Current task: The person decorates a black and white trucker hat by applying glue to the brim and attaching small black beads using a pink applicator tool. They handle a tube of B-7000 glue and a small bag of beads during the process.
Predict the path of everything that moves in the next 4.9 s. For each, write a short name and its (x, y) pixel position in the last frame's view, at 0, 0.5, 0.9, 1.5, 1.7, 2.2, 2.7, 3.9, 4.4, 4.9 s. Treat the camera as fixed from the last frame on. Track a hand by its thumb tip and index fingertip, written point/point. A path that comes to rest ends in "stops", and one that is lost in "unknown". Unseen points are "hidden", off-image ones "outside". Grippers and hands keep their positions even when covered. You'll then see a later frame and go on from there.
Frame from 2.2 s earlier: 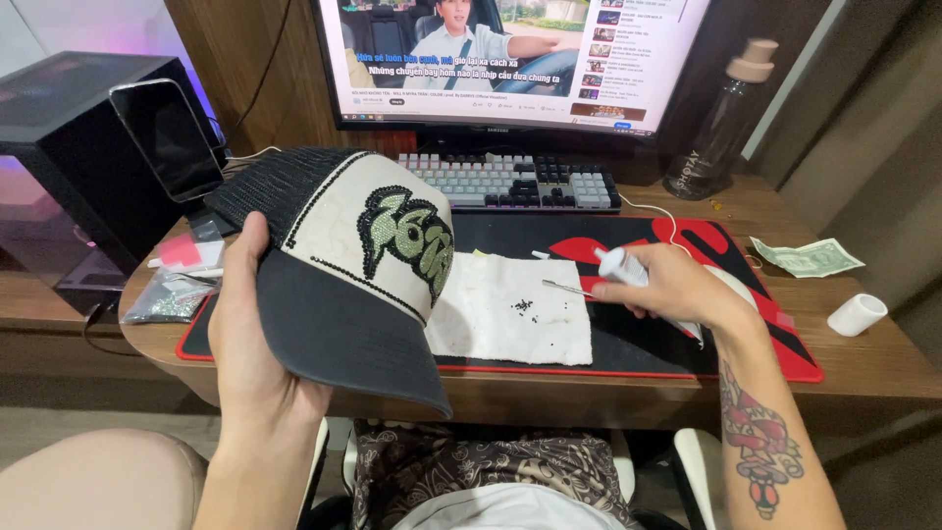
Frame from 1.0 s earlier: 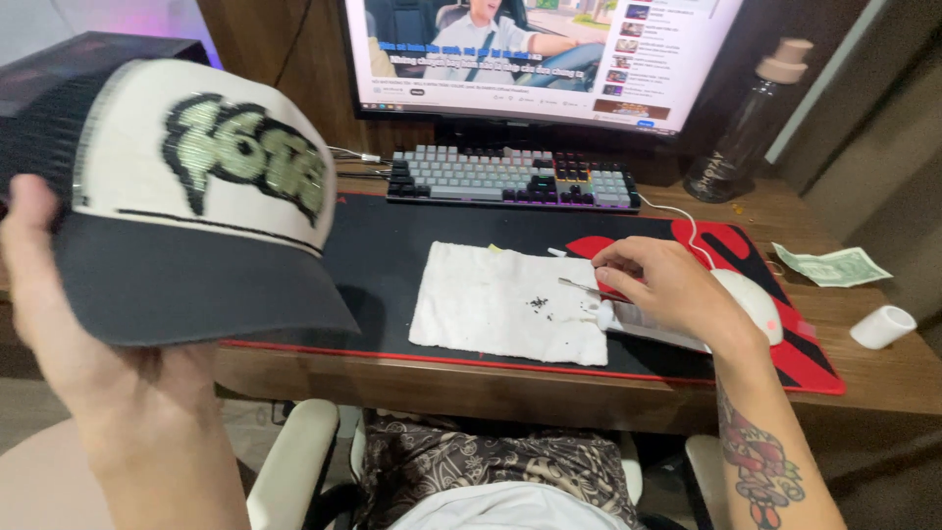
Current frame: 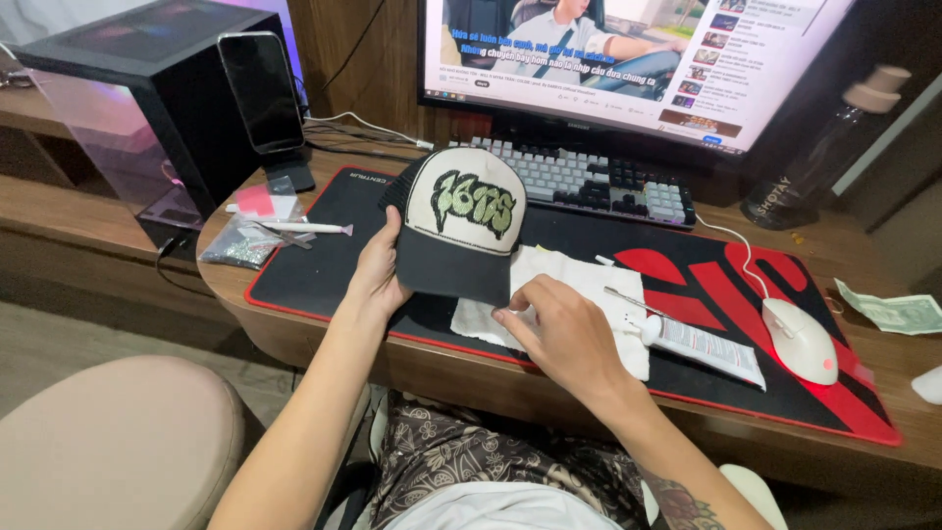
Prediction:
black and white trucker hat: (459, 221) (456, 237) stops
clear zip bag of black beads: hidden hidden hidden hidden hidden (246, 253) (246, 253) (210, 229) (185, 182) (505, 238)
small white bead tray: hidden hidden hidden hidden hidden hidden hidden (245, 183) (191, 102) (541, 158)
clear bag of silvery green beads: (243, 243) (243, 243) (243, 243) (244, 234) (247, 230) (255, 223) (268, 221) (252, 234) (258, 225) (258, 225)
left hand: (395, 205)/(424, 210) (396, 221)/(400, 232) (307, 226)/(298, 222) (267, 257)/(219, 231) (254, 251)/(227, 230) (225, 231)/(221, 227) (245, 212)/(223, 206) (225, 187)/(225, 182) (154, 115)/(149, 115) (502, 166)/(503, 155)
right hand: (503, 314)/(513, 308) (485, 329)/(503, 325) (486, 331)/(502, 327) (487, 338)/(507, 330) (485, 342)/(504, 330) (486, 342)/(503, 329) (490, 342)/(501, 329) (220, 305)/(240, 258) (239, 296)/(253, 234) (560, 232)/(617, 191)

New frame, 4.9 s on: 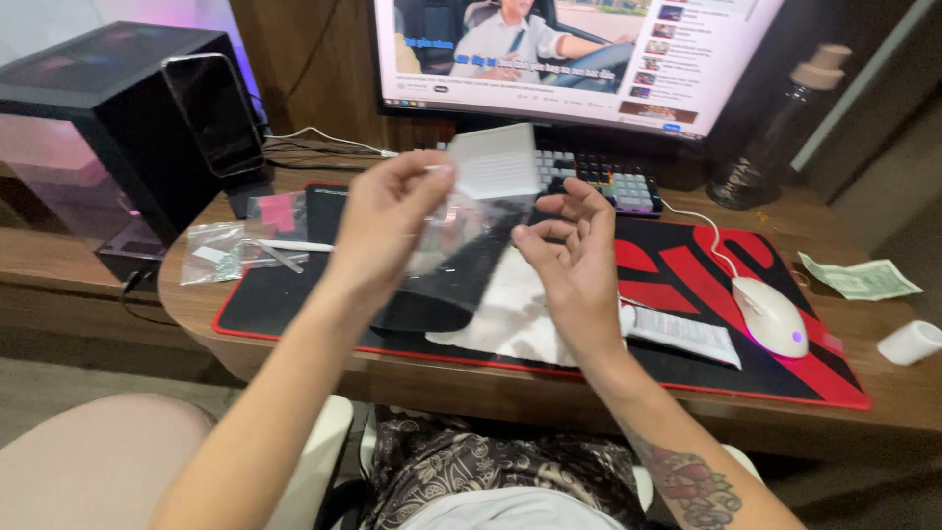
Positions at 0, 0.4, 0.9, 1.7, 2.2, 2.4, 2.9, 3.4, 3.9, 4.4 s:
clear zip bag of black beads: (464, 243) (611, 252) (749, 229) (705, 253) (720, 175) (744, 209) (724, 217) (693, 244) (676, 253) (682, 284)
small white bead tray: (493, 160) (618, 163) (650, 226) (658, 245) stops
left hand: (455, 171)/(456, 159) (578, 173)/(578, 175) (628, 217)/(630, 233) (688, 194)/(687, 200) (707, 173)/(702, 178) (718, 210)/(720, 206) (747, 206)/(742, 200) (717, 215)/(717, 215) (663, 206)/(659, 202) (668, 248)/(694, 253)
right hand: (517, 233)/(571, 186) (617, 221)/(607, 231) (763, 211)/(756, 203) (696, 223)/(687, 228) (748, 193)/(741, 202) (752, 194)/(722, 204) (747, 199)/(721, 212) (713, 213)/(700, 230) (696, 249)/(687, 269) (713, 262)/(710, 293)

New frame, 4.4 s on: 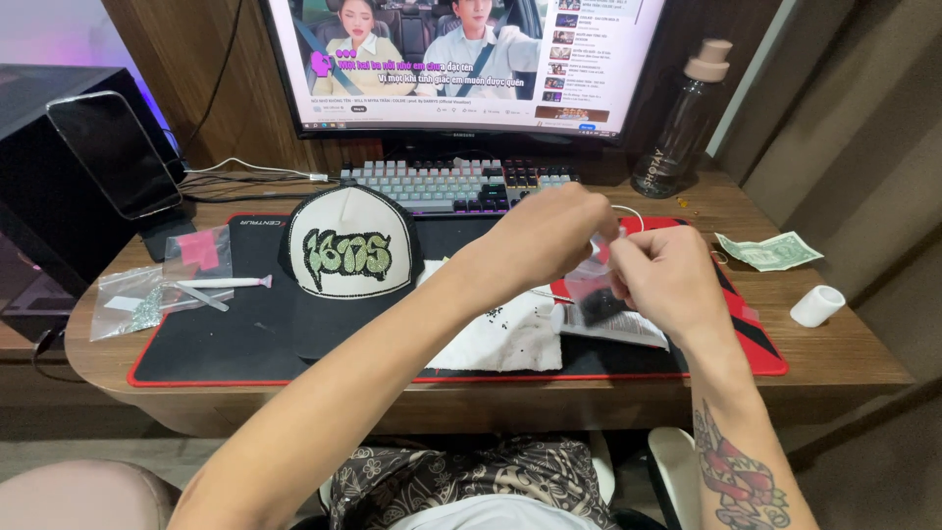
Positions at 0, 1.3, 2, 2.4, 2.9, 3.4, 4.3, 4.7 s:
clear zip bag of black beads: (595, 283) (637, 215) (602, 234) (597, 232) (605, 234) (606, 240) (613, 236) (631, 226)
left hand: (578, 250)/(602, 252) (583, 212)/(564, 191) (567, 268)/(555, 244) (602, 249)/(587, 213) (593, 233)/(599, 220) (593, 238)/(596, 228) (600, 236)/(601, 226) (623, 213)/(624, 202)
right hand: (619, 259)/(619, 289) (613, 210)/(618, 193) (579, 258)/(588, 220) (583, 265)/(585, 219) (606, 259)/(597, 225) (628, 259)/(598, 227) (630, 258)/(604, 225) (621, 241)/(610, 214)

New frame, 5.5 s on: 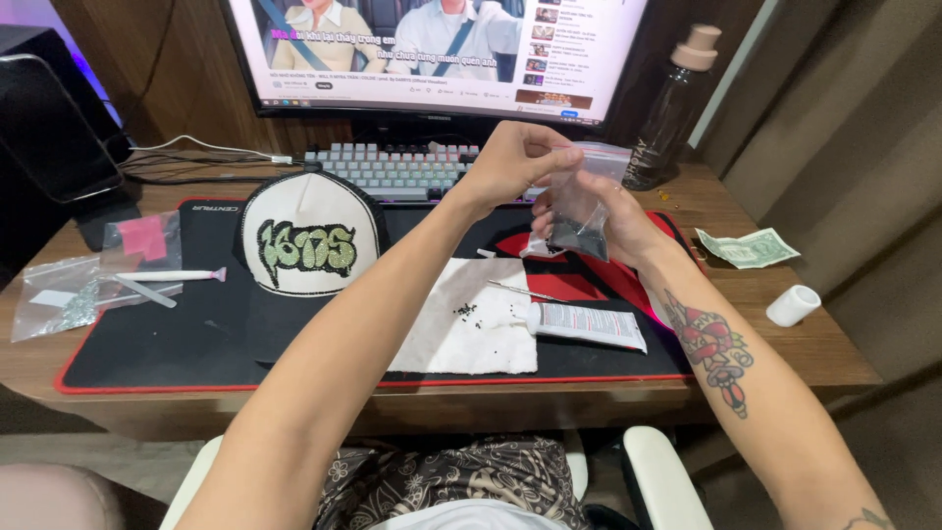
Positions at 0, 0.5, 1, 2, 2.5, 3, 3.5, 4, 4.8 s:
clear zip bag of black beads: (583, 203) (522, 178) (485, 189) (131, 84) (203, 188) (216, 205) (210, 203) stops
small white bead tray: (539, 246) (539, 246) (539, 246) (549, 234) (552, 228) (554, 235) (558, 232) (541, 229) (504, 243)
left hand: (587, 153)/(580, 148) (524, 136)/(523, 132) (490, 148)/(490, 150) (112, 34)/(103, 48) (195, 181)/(187, 188) (214, 201)/(202, 194) (215, 207)/(203, 203) (213, 212)/(203, 209) (213, 216)/(205, 212)
right hand: (578, 171)/(542, 180) (554, 148)/(530, 160) (503, 150)/(500, 156) (540, 251)/(547, 203) (526, 247)/(553, 203) (530, 250)/(560, 199) (533, 256)/(557, 197) (519, 256)/(537, 192) (485, 269)/(498, 200)

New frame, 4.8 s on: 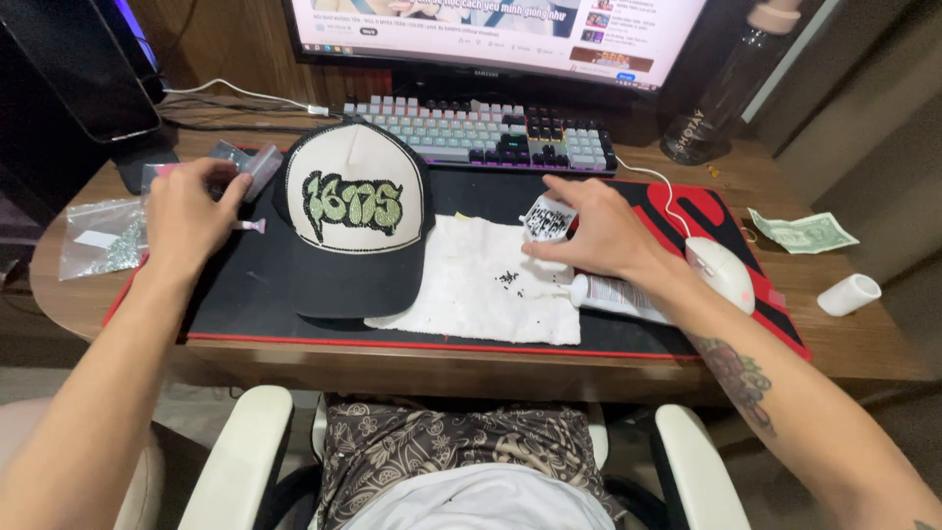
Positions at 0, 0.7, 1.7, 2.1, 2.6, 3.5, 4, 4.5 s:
black and white trucker hat: (356, 218) (356, 218) (356, 218) (356, 218) (356, 218) (357, 162) outside (184, 100)
clear zip bag of black beads: (247, 166) (249, 166) (241, 171) (229, 174) stops
small white bead tray: (549, 222) (540, 231) (464, 270) stops
left hand: (245, 175)/(235, 171) (245, 178)/(237, 175) (242, 180)/(238, 178) (197, 163)/(163, 133) (253, 324)/(297, 324) (267, 138)/(323, 131) outside (103, 186)/(147, 119)
right hand: (529, 249)/(545, 175) (522, 263)/(536, 186) (462, 317)/(443, 224) (470, 307)/(457, 214) (567, 197)/(559, 180) (583, 237)/(578, 228) (387, 220)/(385, 212) (213, 203)/(213, 187)

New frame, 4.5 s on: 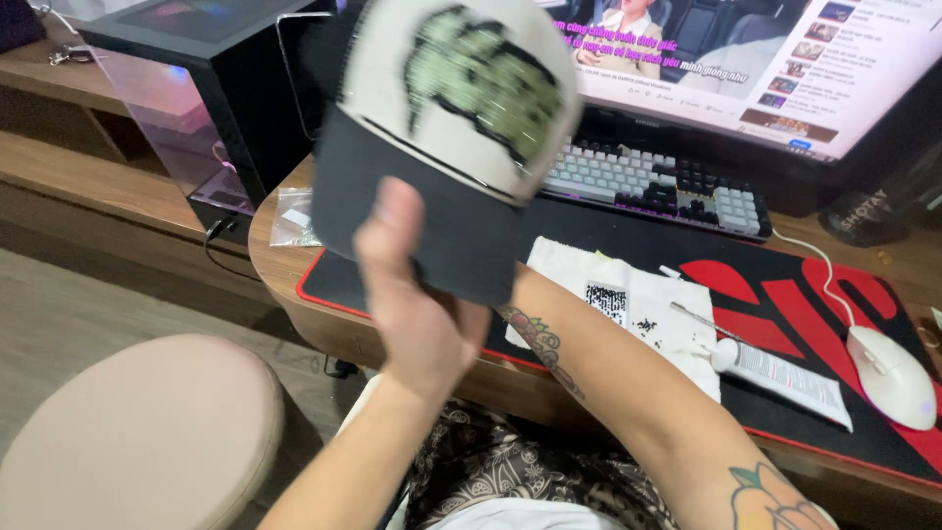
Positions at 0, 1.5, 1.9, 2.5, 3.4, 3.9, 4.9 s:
black and white trucker hat: (442, 132) (654, 387) (657, 388) (447, 260) (472, 268) (480, 270) (489, 269)
tube of B-7000 glue: (783, 383) (783, 383) (783, 383) (783, 383) (783, 383) (774, 353) (788, 361)
white and pink applicator pen: hidden outside outside (791, 300) (849, 329) (822, 346) (722, 279)
right hand: (390, 210)/(392, 196) (870, 354)/(863, 289) (855, 354)/(844, 294) (725, 276)/(728, 273) (756, 328)/(748, 295) (745, 380)/(762, 342) (635, 288)/(631, 297)

